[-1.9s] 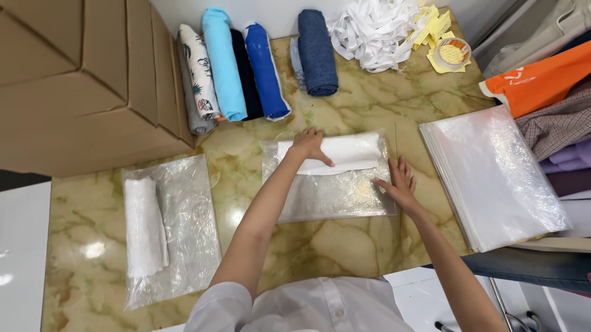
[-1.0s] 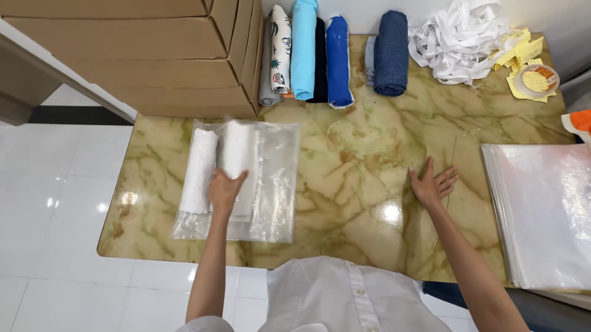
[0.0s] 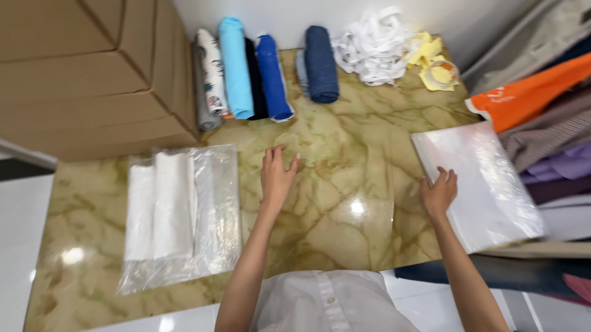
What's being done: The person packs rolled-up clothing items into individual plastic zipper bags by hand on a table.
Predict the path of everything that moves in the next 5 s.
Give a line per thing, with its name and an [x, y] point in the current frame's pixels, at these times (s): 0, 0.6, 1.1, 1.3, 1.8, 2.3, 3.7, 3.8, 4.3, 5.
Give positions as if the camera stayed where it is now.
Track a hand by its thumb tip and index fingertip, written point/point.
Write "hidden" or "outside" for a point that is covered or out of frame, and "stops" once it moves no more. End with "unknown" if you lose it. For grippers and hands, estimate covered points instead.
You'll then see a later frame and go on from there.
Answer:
clear plastic zipper bag: [479, 184] [480, 185] [482, 185] [482, 185] [482, 186] [360, 189] [280, 194] [280, 195] [275, 201] [272, 194]
left hand: [298, 158]/[285, 147] [314, 158]/[310, 156] [321, 163]/[317, 160] [320, 161]/[317, 160] [325, 164]/[322, 164] [305, 157]/[318, 162] [281, 188]/[264, 174] [282, 186]/[271, 174] [356, 231]/[338, 208] [335, 192]/[328, 193]
right hand: [424, 177]/[440, 166] [446, 188]/[449, 185] [450, 188]/[452, 187] [455, 187]/[454, 188] [461, 186]/[464, 188] [329, 161]/[329, 164] [353, 176]/[350, 177] [351, 180]/[348, 181] [341, 173]/[343, 172] [332, 187]/[336, 197]

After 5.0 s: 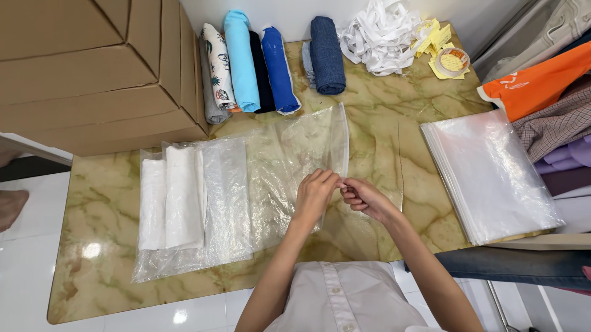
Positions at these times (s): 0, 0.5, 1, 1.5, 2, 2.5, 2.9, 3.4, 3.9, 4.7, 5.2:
clear plastic zipper bag: [280, 187] [279, 180] [282, 190] [289, 180] [293, 184] [290, 184] [293, 181] [291, 188] [290, 189] [279, 178] [281, 173]
left hand: [343, 185]/[336, 186] [338, 181]/[335, 188] [273, 171]/[274, 176] [329, 177]/[329, 181] [344, 158]/[335, 163] [351, 165]/[344, 166] [349, 166]/[350, 168] [348, 166]/[345, 165] [346, 165]/[345, 166] [288, 143]/[284, 146] [289, 139]/[287, 135]
right hand: [340, 180]/[344, 190] [342, 172]/[342, 178] [374, 137]/[371, 146] [323, 136]/[303, 137] [345, 148]/[342, 142] [346, 157]/[342, 155] [354, 155]/[351, 152] [351, 174]/[347, 152] [360, 167]/[357, 154] [342, 98]/[360, 102] [326, 78]/[342, 92]

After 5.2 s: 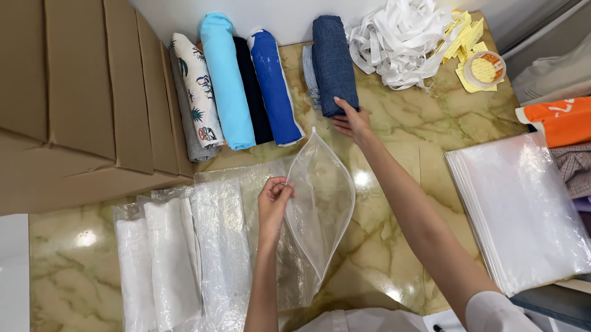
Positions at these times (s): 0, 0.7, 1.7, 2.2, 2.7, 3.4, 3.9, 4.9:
clear plastic zipper bag: [284, 232] [292, 244] [308, 265] [307, 265] [307, 263] [317, 254] [314, 246] [311, 237]
rolled blue denim garment: [333, 66] [360, 128] [423, 214] [430, 224] [428, 201] [434, 242] [402, 225] [346, 222]
left hand: [291, 187]/[289, 181] [304, 196]/[305, 195] [363, 238]/[363, 237] [345, 234]/[349, 234] [363, 232]/[364, 231] [381, 213]/[380, 217] [397, 208]/[388, 215] [416, 253]/[403, 260]
right hand: [333, 98]/[350, 108] [363, 161]/[374, 164] [398, 224]/[439, 196] [405, 220]/[424, 202] [416, 211]/[445, 185] [449, 248]/[432, 221] [406, 211]/[400, 200] [355, 223]/[350, 210]

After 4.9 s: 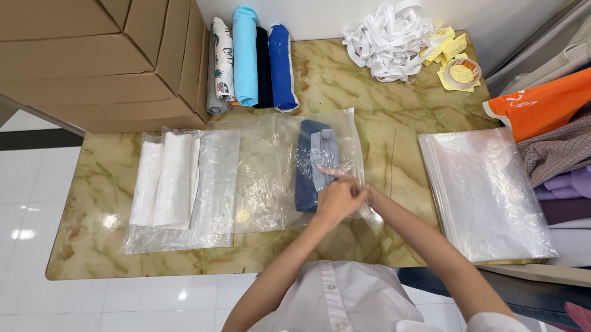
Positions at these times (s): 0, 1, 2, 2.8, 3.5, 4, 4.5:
rolled blue denim garment: [317, 166] [305, 172] [281, 165] [270, 162] [252, 164] [246, 165] [247, 167]
left hand: [366, 190]/[358, 200] [347, 189]/[330, 169] [335, 162]/[322, 144] [317, 146]/[305, 126] [293, 152]/[284, 135] [295, 155]/[283, 145] [285, 171]/[280, 162]
right hand: [324, 170]/[325, 166] [337, 170]/[356, 170] [345, 165]/[353, 160] [348, 155]/[352, 159] [350, 161]/[355, 163] [337, 177]/[350, 174] [354, 171]/[359, 170]

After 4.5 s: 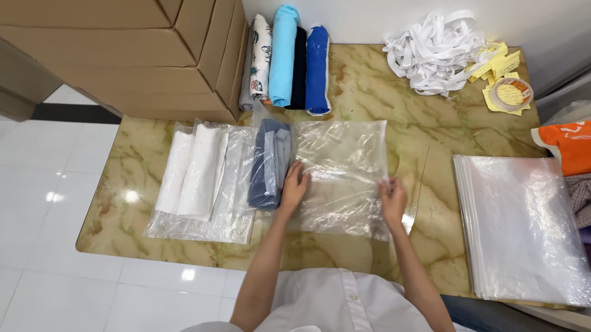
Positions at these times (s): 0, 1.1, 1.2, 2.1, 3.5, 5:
clear plastic zipper bag: [316, 175] [333, 177] [334, 177] [333, 179] [331, 178] [335, 181]
left hand: [308, 173]/[305, 163] [313, 195]/[310, 182] [297, 190]/[294, 176] [231, 193]/[230, 202] [372, 160]/[369, 147] [380, 128]/[384, 135]
right hand: [379, 182]/[384, 182] [396, 178]/[401, 177] [399, 178]/[401, 177] [404, 177]/[407, 175] [410, 153]/[415, 152] [387, 138]/[388, 145]

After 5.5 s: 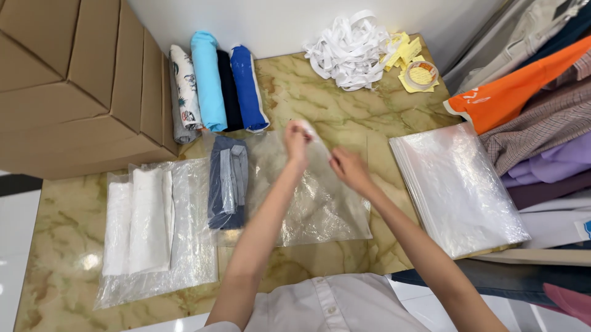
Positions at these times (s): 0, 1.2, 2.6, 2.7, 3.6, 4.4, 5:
clear plastic zipper bag: [288, 189] [286, 180] [275, 183] [276, 180] [314, 167] [299, 122] [301, 180]
rolled blue denim garment: [228, 183] [228, 183] [240, 162] [252, 157] [312, 173] [287, 118] [302, 164]
left hand: [299, 124]/[303, 125] [273, 192]/[263, 183] [221, 209]/[229, 206] [210, 203]/[218, 201] [247, 148]/[250, 156] [231, 135]/[231, 136] [233, 193]/[240, 214]
right hand: [331, 159]/[334, 161] [336, 156]/[343, 142] [307, 115]/[305, 116] [326, 113]/[322, 114] [380, 130]/[377, 138] [375, 117]/[372, 121] [362, 183]/[369, 204]

